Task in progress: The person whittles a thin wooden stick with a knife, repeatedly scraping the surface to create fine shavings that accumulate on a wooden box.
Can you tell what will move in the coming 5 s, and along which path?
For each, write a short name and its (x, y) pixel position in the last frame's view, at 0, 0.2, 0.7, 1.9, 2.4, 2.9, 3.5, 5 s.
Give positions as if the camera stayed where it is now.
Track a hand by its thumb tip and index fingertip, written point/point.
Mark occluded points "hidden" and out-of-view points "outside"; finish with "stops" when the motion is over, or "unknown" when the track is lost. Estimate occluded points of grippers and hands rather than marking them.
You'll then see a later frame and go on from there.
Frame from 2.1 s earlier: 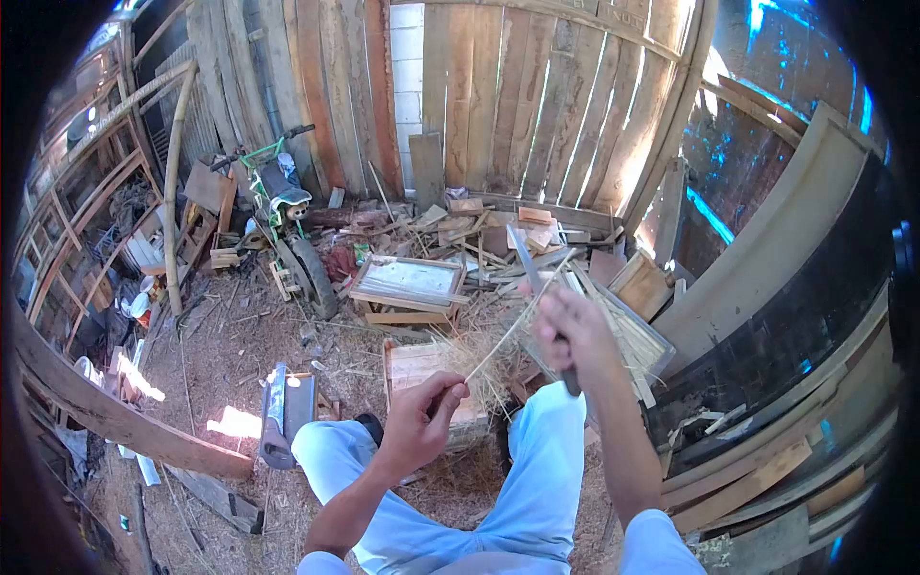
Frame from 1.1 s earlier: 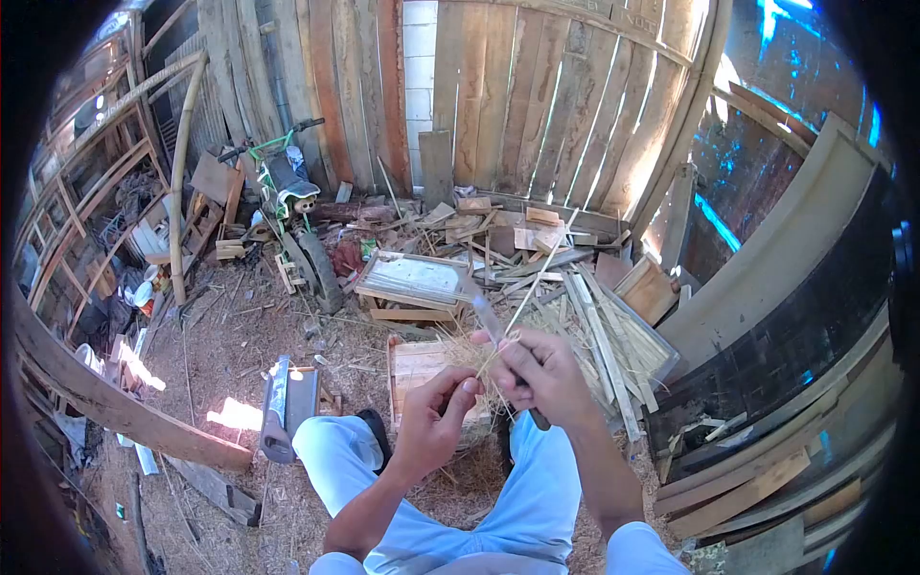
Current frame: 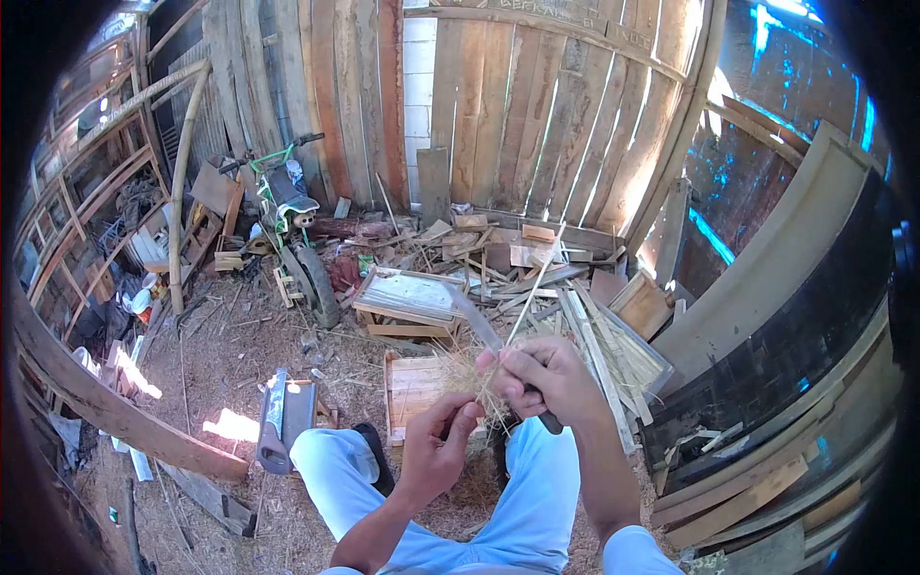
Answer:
knife with dark handle: (503, 356) (523, 321) (570, 279) (527, 331) (579, 308) (515, 360) (542, 288) (552, 289)
thin wooden stick: (522, 313) (521, 321) (522, 339) (531, 323) (511, 318) (532, 321) (519, 317) (513, 332)
left hand: (475, 407)/(481, 404) (474, 410)/(480, 406) (474, 416)/(479, 417) (480, 401)/(493, 409) (467, 389)/(480, 402) (483, 398)/(492, 403) (480, 397)/(489, 400) (466, 397)/(470, 402)
right hand: (509, 347)/(484, 358) (526, 317)/(502, 331) (570, 253)/(550, 264) (535, 324)/(510, 337) (582, 289)/(554, 285) (520, 352)/(491, 358) (542, 270)/(520, 284) (552, 279)/(531, 289)

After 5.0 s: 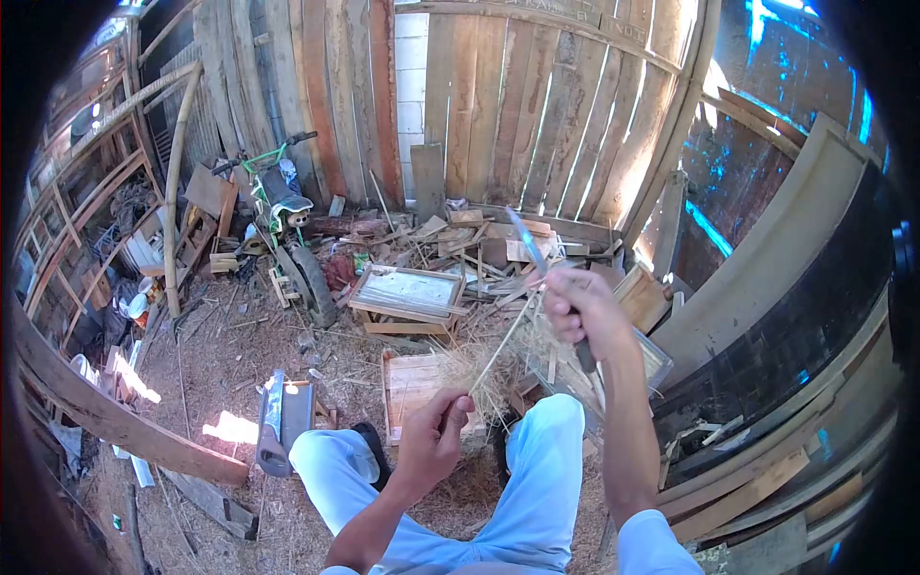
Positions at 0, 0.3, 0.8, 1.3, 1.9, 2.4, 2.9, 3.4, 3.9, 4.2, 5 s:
knife with dark handle: (551, 286) (598, 273) (521, 334) (518, 341) (610, 262) (518, 339) (521, 341) (583, 270) (524, 308) (540, 303) (526, 316)
thin wooden stick: (510, 331) (485, 324) (513, 323) (513, 321) (494, 350) (503, 326) (503, 330) (474, 326) (496, 322) (503, 335) (500, 333)
left hand: (464, 398)/(468, 402) (447, 401)/(457, 409) (466, 390)/(473, 403) (466, 389)/(473, 402) (450, 412)/(457, 427) (456, 388)/(465, 404) (454, 395)/(463, 412) (437, 386)/(446, 400) (444, 392)/(450, 398) (452, 403)/(459, 410) (448, 403)/(455, 421)
right hand: (550, 275)/(528, 286) (601, 239)/(575, 240) (526, 323)/(496, 325) (518, 329)/(493, 337) (607, 236)/(588, 232) (517, 330)/(490, 320) (520, 331)/(495, 327) (578, 242)/(560, 240) (527, 294)/(500, 297) (546, 284)/(524, 296) (526, 305)/(501, 308)

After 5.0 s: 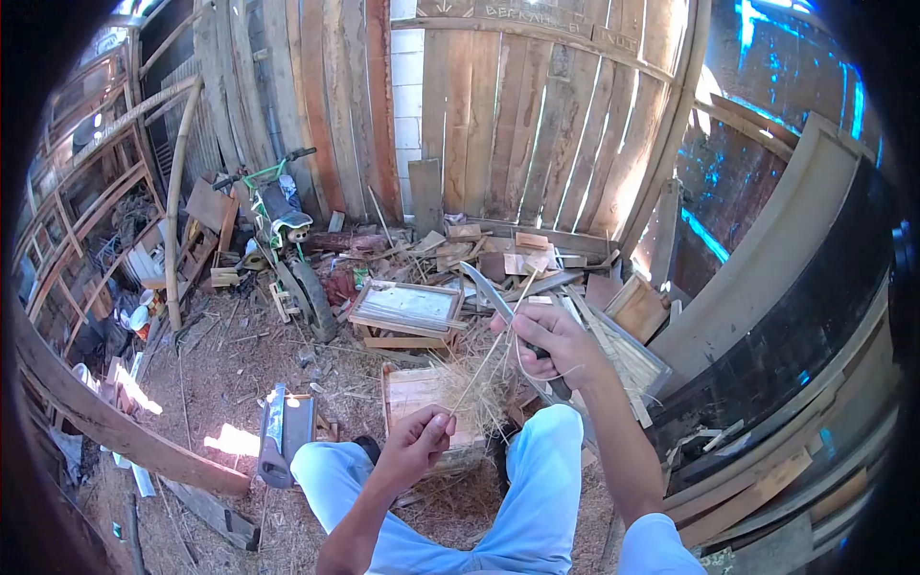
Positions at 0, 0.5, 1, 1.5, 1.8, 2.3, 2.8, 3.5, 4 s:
knife with dark handle: (517, 328) (592, 269) (517, 328) (510, 350) (568, 303) (524, 339) (610, 280) (532, 327) (498, 373)
thin wooden stick: (493, 345) (475, 360) (493, 346) (501, 342) (504, 362) (497, 355) (479, 351) (467, 386) (459, 383)
left hand: (444, 412)/(451, 430) (431, 424)/(438, 440) (446, 414)/(453, 422) (453, 410)/(459, 418) (445, 427)/(451, 434) (450, 409)/(451, 406) (430, 417)/(430, 412) (448, 409)/(450, 402) (452, 391)/(452, 386)
right hand: (517, 317)/(494, 320) (594, 249)/(572, 252) (517, 319)/(497, 326) (509, 339)/(486, 342) (564, 276)/(546, 292) (522, 328)/(501, 330) (612, 258)/(592, 262) (528, 310)/(516, 325) (494, 358)/(475, 353)

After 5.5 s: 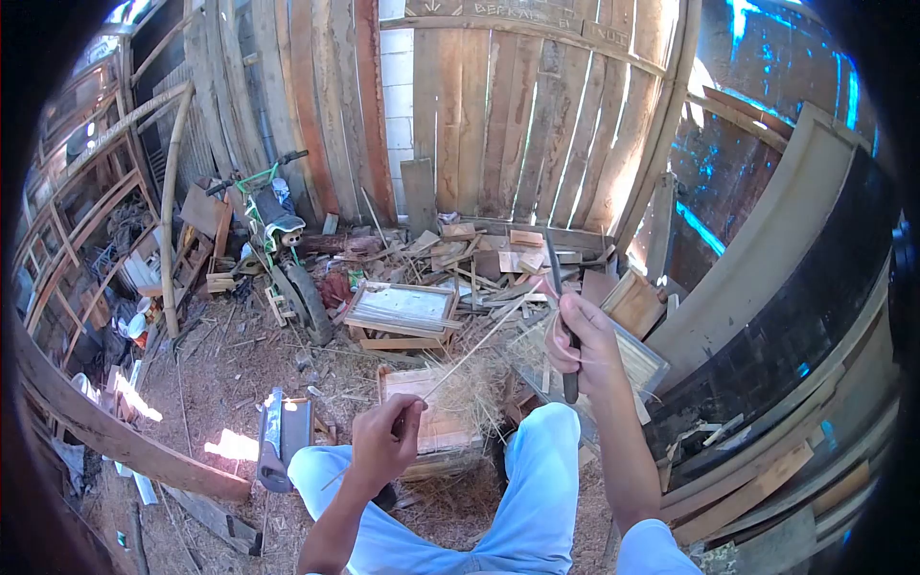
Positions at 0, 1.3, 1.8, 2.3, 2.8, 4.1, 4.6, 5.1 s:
knife with dark handle: (562, 310) (614, 290) (527, 347) (506, 368) (560, 356) (464, 377) (481, 333) (519, 303)
thin wooden stick: (476, 346) (507, 390) (510, 376) (507, 371) (491, 370) (364, 329) (386, 356) (460, 345)
left hand: (417, 403)/(420, 404) (470, 437)/(473, 435) (474, 429)/(482, 433) (471, 429)/(482, 434) (460, 423)/(474, 432) (398, 351)/(397, 344) (286, 360)/(289, 354) (386, 409)/(389, 408)
right hand: (569, 292)/(539, 282) (625, 268)/(604, 278) (535, 336)/(506, 350) (515, 361)/(487, 373) (565, 313)/(536, 321) (449, 387)/(454, 372) (488, 345)/(481, 334) (496, 322)/(479, 295)

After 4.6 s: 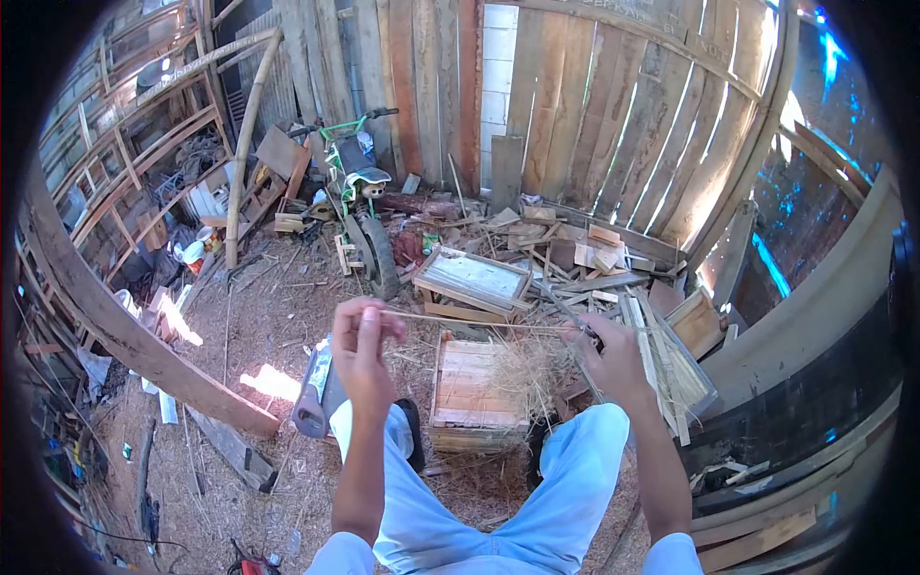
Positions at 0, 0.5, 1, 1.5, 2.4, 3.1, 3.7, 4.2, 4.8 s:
knife with dark handle: (575, 319) (622, 298) (535, 370) (549, 373) (592, 351) (617, 328) (576, 363) (658, 315) (635, 351)
thin wooden stick: (482, 323) (556, 327) (589, 276) (608, 298) (620, 318) (621, 318) (652, 301) (628, 321) (638, 317)
left hand: (376, 309)/(380, 303) (465, 377)/(467, 377) (514, 369)/(520, 373) (526, 385)/(535, 391) (530, 392)/(534, 398) (525, 387)/(531, 379) (534, 383)/(541, 375) (513, 392)/(515, 384) (532, 388)/(537, 396)
right hand: (578, 333)/(574, 320) (594, 311)/(587, 281) (549, 373)/(539, 345) (561, 372)/(537, 362) (603, 345)/(578, 353) (624, 328)/(597, 329) (587, 359)/(557, 358) (661, 308)/(640, 300) (633, 332)/(607, 335)

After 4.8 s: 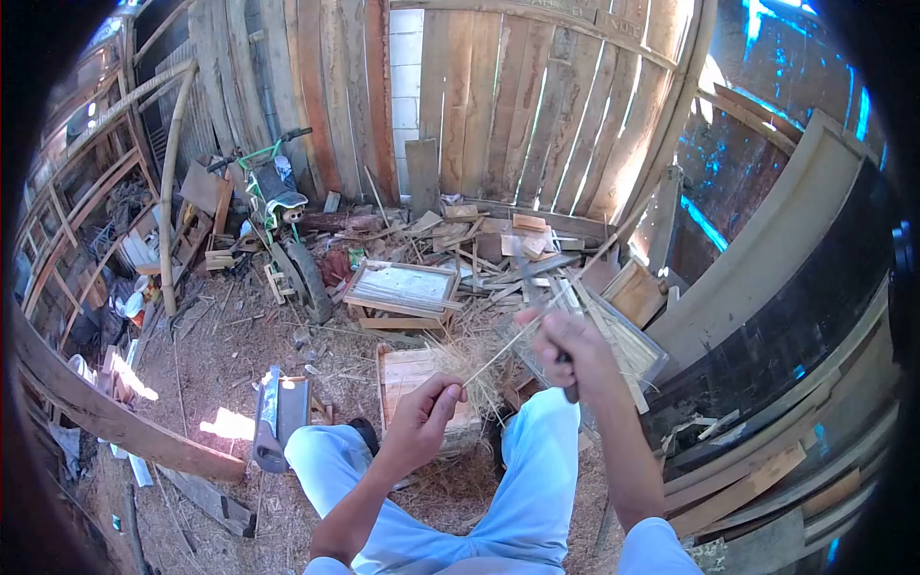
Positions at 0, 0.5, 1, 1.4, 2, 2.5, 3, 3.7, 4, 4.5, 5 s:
knife with dark handle: (555, 333) (495, 365) (557, 305) (498, 359) (521, 339) (607, 285) (501, 358) (569, 300) (490, 364) (505, 360) (567, 310)
thin wooden stick: (553, 299) (566, 292) (544, 312) (566, 293) (547, 307) (500, 336) (552, 301) (526, 316) (542, 306) (546, 307) (534, 317)
left hand: (457, 388)/(464, 395) (466, 384)/(472, 387) (446, 403)/(448, 394) (456, 391)/(459, 380) (448, 401)/(451, 390) (398, 395)/(400, 392) (448, 376)/(451, 379) (422, 392)/(425, 392) (448, 379)/(450, 371) (451, 390)/(453, 382) (432, 397)/(435, 389)
right hand: (548, 316)/(523, 323) (503, 359)/(479, 365) (561, 303)/(538, 308) (504, 353)/(476, 358) (527, 331)/(504, 340) (611, 272)/(594, 274) (510, 349)/(484, 349) (571, 292)/(551, 287) (492, 358)/(469, 357) (510, 349)/(484, 351) (570, 298)/(548, 299)

